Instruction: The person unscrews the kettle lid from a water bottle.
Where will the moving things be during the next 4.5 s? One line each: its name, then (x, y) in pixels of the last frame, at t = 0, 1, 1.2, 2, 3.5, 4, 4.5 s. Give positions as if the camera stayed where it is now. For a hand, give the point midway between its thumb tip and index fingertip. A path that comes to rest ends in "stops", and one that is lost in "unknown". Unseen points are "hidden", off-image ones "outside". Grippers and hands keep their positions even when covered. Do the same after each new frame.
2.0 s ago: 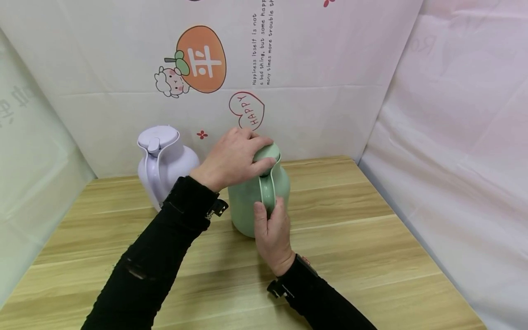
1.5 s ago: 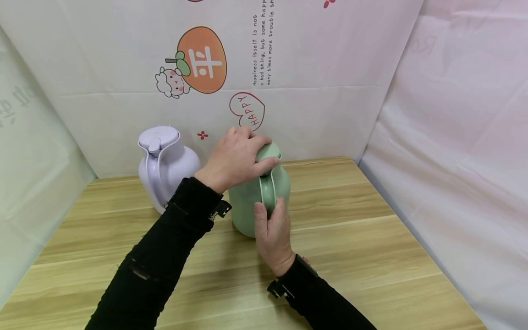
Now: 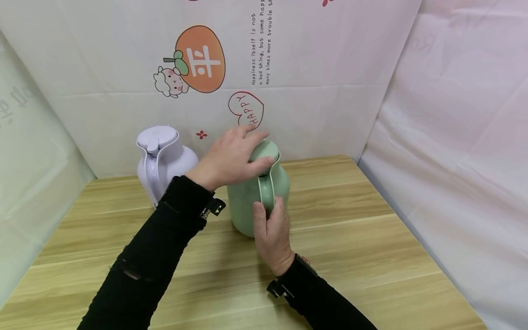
left hand: (275, 147) (274, 151) (274, 151) (275, 153) (274, 160) (276, 152) (268, 148)

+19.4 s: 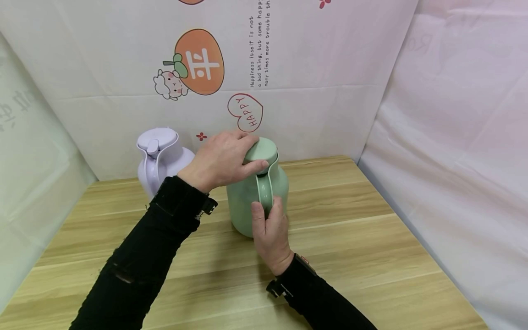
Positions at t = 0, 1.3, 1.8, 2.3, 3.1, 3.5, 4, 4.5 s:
green kettle lid with white stopper: (261, 149) (261, 148) (262, 148) (262, 144) (248, 133) (238, 133) (225, 139) (216, 153)
left hand: (268, 153) (268, 155) (268, 153) (268, 145) (251, 123) (234, 123) (221, 131) (210, 142)

